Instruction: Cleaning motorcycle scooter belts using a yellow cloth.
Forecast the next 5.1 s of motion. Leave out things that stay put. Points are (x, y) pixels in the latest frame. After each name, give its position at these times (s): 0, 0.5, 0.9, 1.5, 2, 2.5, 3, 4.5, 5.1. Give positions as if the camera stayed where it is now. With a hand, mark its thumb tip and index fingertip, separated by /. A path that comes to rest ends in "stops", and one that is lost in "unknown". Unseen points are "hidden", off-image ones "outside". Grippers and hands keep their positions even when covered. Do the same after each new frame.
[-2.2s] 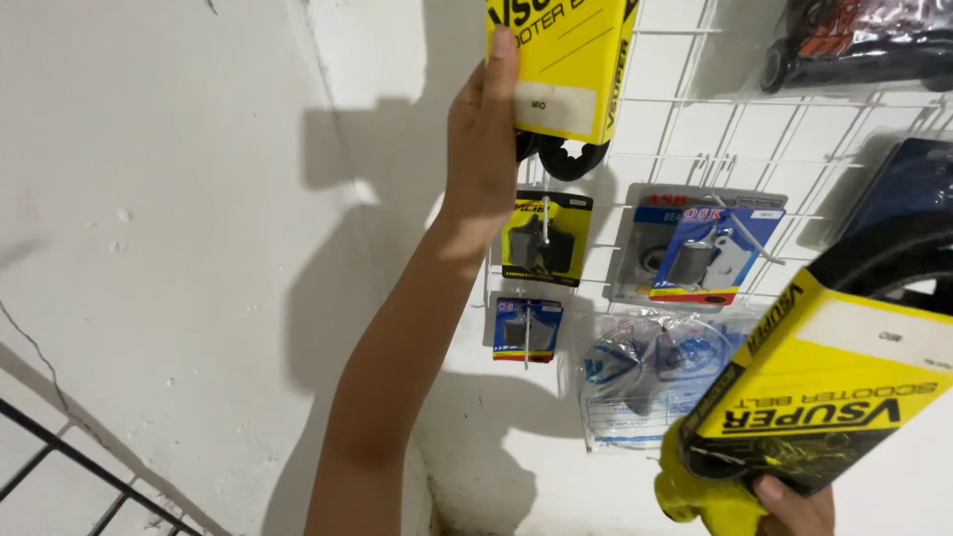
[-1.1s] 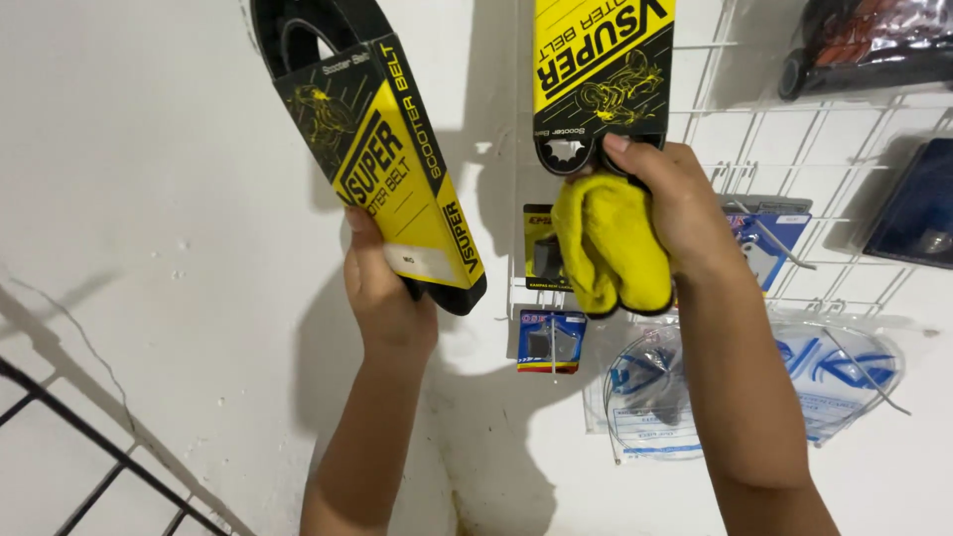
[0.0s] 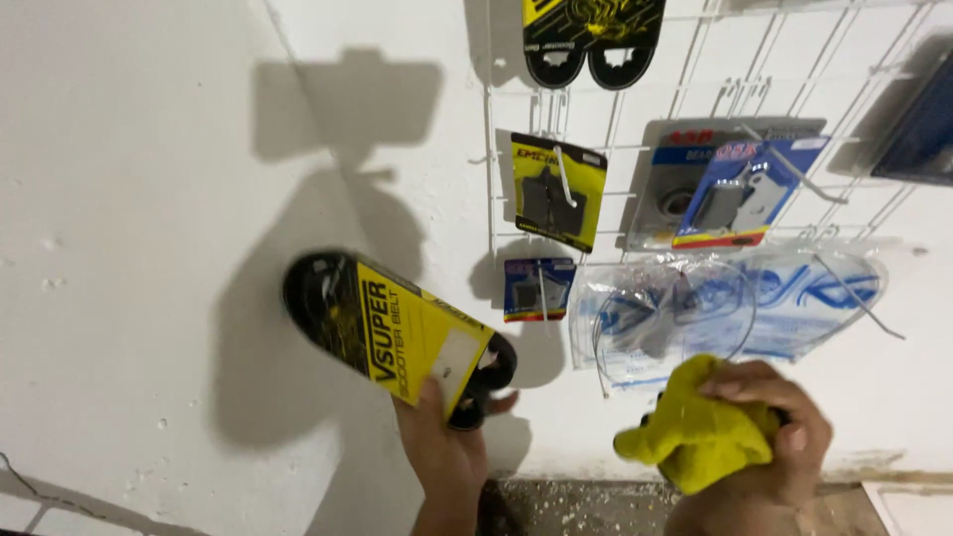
scooter belt in yellow and black sleeve: (399, 333) (556, 390) (638, 432) (624, 425) (576, 440) (587, 445) (586, 442) (577, 448) (570, 426)
yellow cloth: (700, 429) (720, 439) (636, 463) (603, 455) (615, 396) (623, 427) (625, 418) (627, 416) (553, 458)
left hand: (430, 385)/(417, 350) (556, 444)/(554, 422) (607, 491)/(597, 434) (592, 498)/(593, 453) (568, 485)/(563, 451) (575, 487)/(579, 456) (576, 478)/(578, 450) (561, 499)/(564, 455) (563, 508)/(557, 461)
right hand: (794, 431)/(727, 393) (764, 452)/(780, 391) (609, 494)/(637, 442) (582, 476)/(596, 441) (615, 432)/(644, 410) (624, 464)/(650, 447) (662, 415)/(668, 408) (605, 435)/(620, 403) (561, 493)/(542, 455)

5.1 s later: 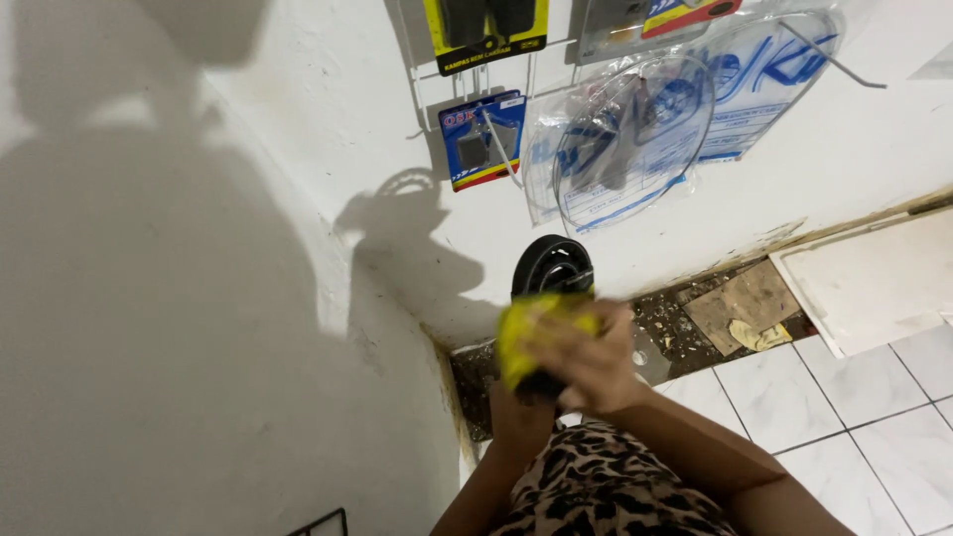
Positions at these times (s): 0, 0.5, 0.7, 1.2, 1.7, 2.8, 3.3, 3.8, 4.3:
scooter belt in yellow and black sleeve: (548, 298) (551, 308) (555, 329) (553, 299) (547, 297) (540, 305) (555, 323) (563, 328) (549, 311)
yellow cloth: (539, 339) (557, 319) (578, 288) (548, 346) (557, 340) (530, 371) (578, 303) (562, 308) (537, 380)
left hand: (557, 377)/(542, 335) (551, 378)/(548, 351) (556, 375)/(541, 335) (566, 378)/(547, 344) (560, 379)/(534, 329) (576, 383)/(558, 340) (571, 387)/(552, 342) (581, 388)/(563, 339) (545, 393)/(535, 339)
right hand: (555, 371)/(527, 340) (556, 351)/(554, 310) (585, 327)/(578, 283) (531, 362)/(541, 332) (544, 361)/(550, 337) (575, 401)/(533, 352) (579, 350)/(575, 306) (565, 361)/(552, 313) (574, 418)/(548, 367)

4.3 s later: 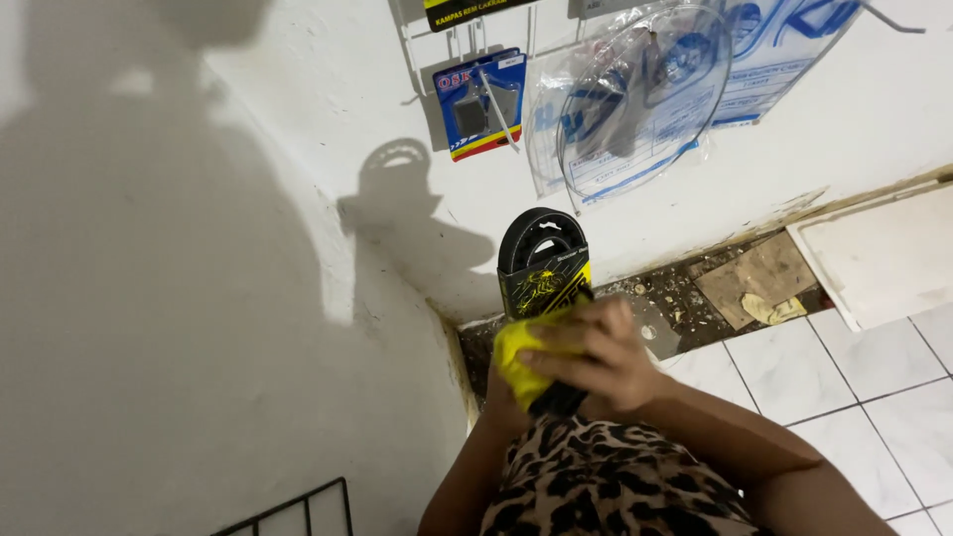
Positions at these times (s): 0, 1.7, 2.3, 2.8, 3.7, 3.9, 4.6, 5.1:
scooter belt in yellow and black sleeve: (545, 290) (535, 290) (532, 296) (507, 288) (467, 298) (467, 300) (479, 308) (473, 305)
yellow cloth: (533, 360) (553, 354) (586, 302) (542, 384) (547, 345) (550, 344) (572, 308) (548, 374)
left hand: (541, 374)/(531, 319) (504, 354)/(512, 315) (502, 352)/(508, 311) (504, 354)/(505, 304) (500, 355)/(474, 321) (501, 354)/(460, 316) (526, 363)/(504, 340) (518, 361)/(484, 319)
right hand: (570, 398)/(544, 348) (579, 387)/(560, 352) (594, 327)/(587, 297) (565, 397)/(542, 370) (580, 373)/(551, 340) (563, 370)/(549, 340) (589, 340)/(575, 301) (575, 391)/(551, 351)

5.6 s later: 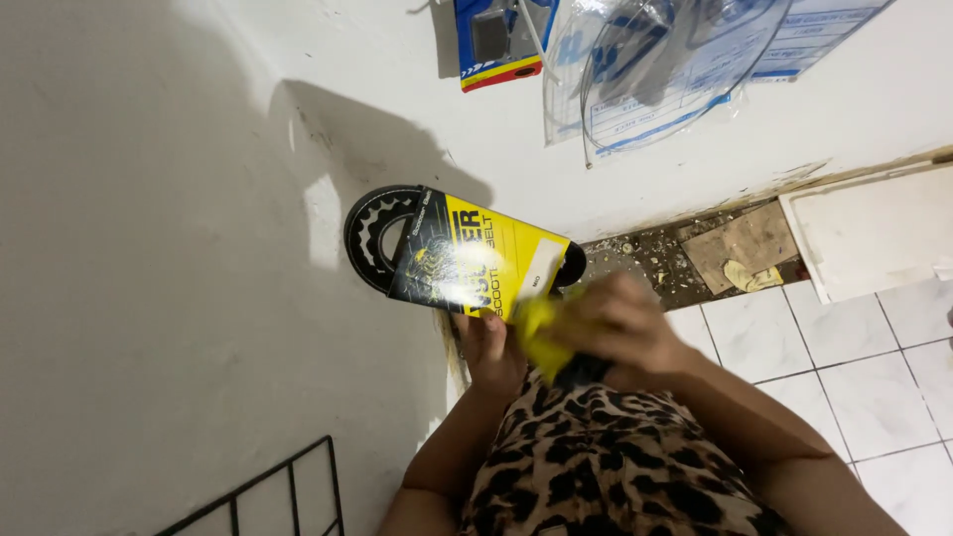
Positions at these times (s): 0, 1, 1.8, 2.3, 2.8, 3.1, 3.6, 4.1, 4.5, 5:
scooter belt in yellow and black sleeve: (462, 256) (459, 260) (451, 256) (456, 251) (460, 262) (457, 262) (457, 249) (470, 252) (472, 255) (491, 249)
yellow cloth: (548, 337) (598, 261) (554, 329) (570, 280) (590, 262) (546, 356) (541, 347) (545, 343) stops
left hand: (495, 320)/(456, 279) (512, 319)/(504, 300) (496, 319)/(470, 278) (489, 315)/(483, 270) (513, 324)/(472, 278) (494, 321)/(471, 281) (508, 315)/(473, 276) (511, 320)/(484, 274) (494, 324)/(500, 286) (510, 319)/(505, 285)
right hand: (570, 361)/(552, 324) (612, 302)/(606, 251) (572, 352)/(562, 326) (578, 303)/(577, 282) (605, 309)/(599, 260) (546, 360)/(542, 350) (553, 366)/(540, 336) (553, 352)/(546, 332) (545, 358)/(538, 335) (566, 357)/(550, 331)

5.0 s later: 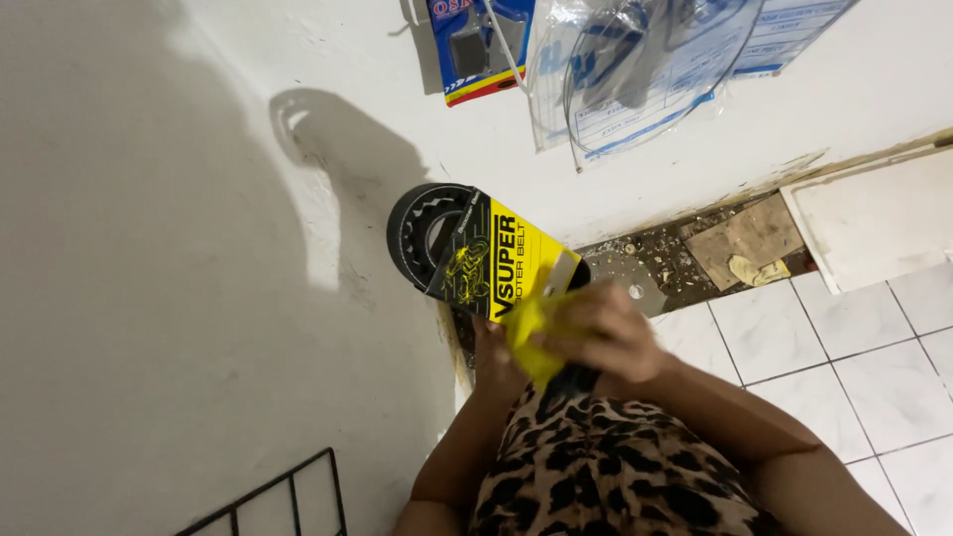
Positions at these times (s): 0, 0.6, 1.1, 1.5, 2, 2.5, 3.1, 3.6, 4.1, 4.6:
scooter belt in yellow and black sleeve: (485, 256) (513, 274) (529, 275) (534, 271) (540, 278) (524, 267) (536, 285) (547, 287) (550, 283) (533, 269)
yellow cloth: (542, 339) (594, 250) (600, 265) (599, 269) (517, 382) (528, 347) (587, 258) (590, 248) (551, 304) (526, 318)
left hand: (509, 324)/(502, 291) (520, 335)/(528, 297) (528, 332)/(545, 296) (522, 339)/(532, 289) (512, 340)/(536, 287) (488, 314)/(550, 304) (510, 385)/(525, 270) (526, 379)/(537, 275) (539, 374)/(531, 292) (531, 371)/(532, 298)
right hand: (562, 358)/(545, 333) (597, 276)/(599, 250) (605, 305)/(604, 267) (603, 311)/(593, 261) (542, 391)/(511, 381) (532, 345)/(523, 329) (575, 309)/(571, 251) (580, 294)/(580, 243) (573, 343)/(540, 298) (543, 353)/(516, 306)

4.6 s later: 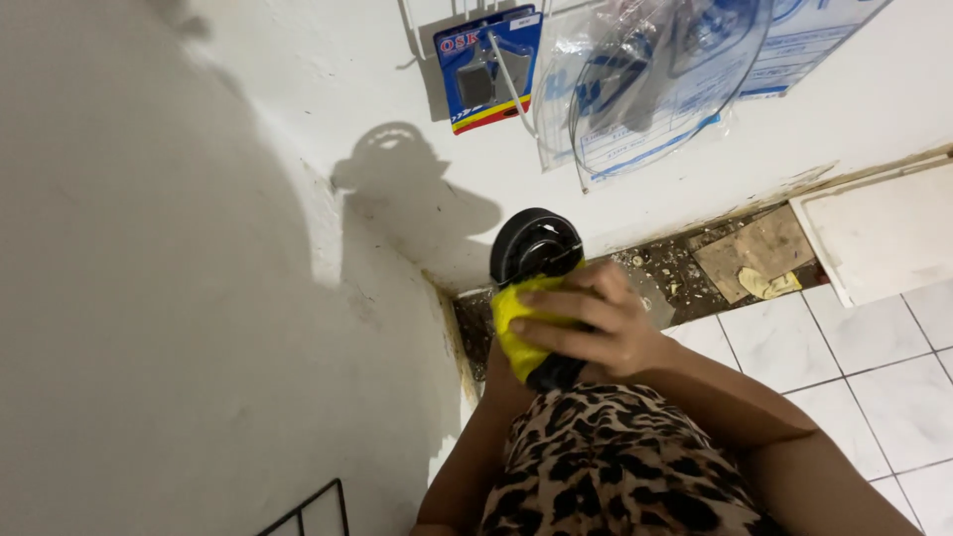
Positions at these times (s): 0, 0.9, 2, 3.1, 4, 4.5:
scooter belt in yellow and black sleeve: (538, 280) (549, 300) (546, 275) (552, 294) (567, 302) (550, 271)
yellow cloth: (530, 331) (576, 256) (536, 314) (551, 310) (612, 217) (540, 307)
left hand: (537, 383)/(537, 309) (562, 353)/(546, 311) (567, 363)/(550, 327) (561, 360)/(545, 335) (564, 345)/(552, 330) (552, 336)/(542, 330)
right hand: (548, 366)/(520, 319) (576, 315)/(566, 255) (545, 356)/(523, 312) (560, 333)/(559, 296) (603, 258)/(608, 226) (577, 320)/(568, 291)

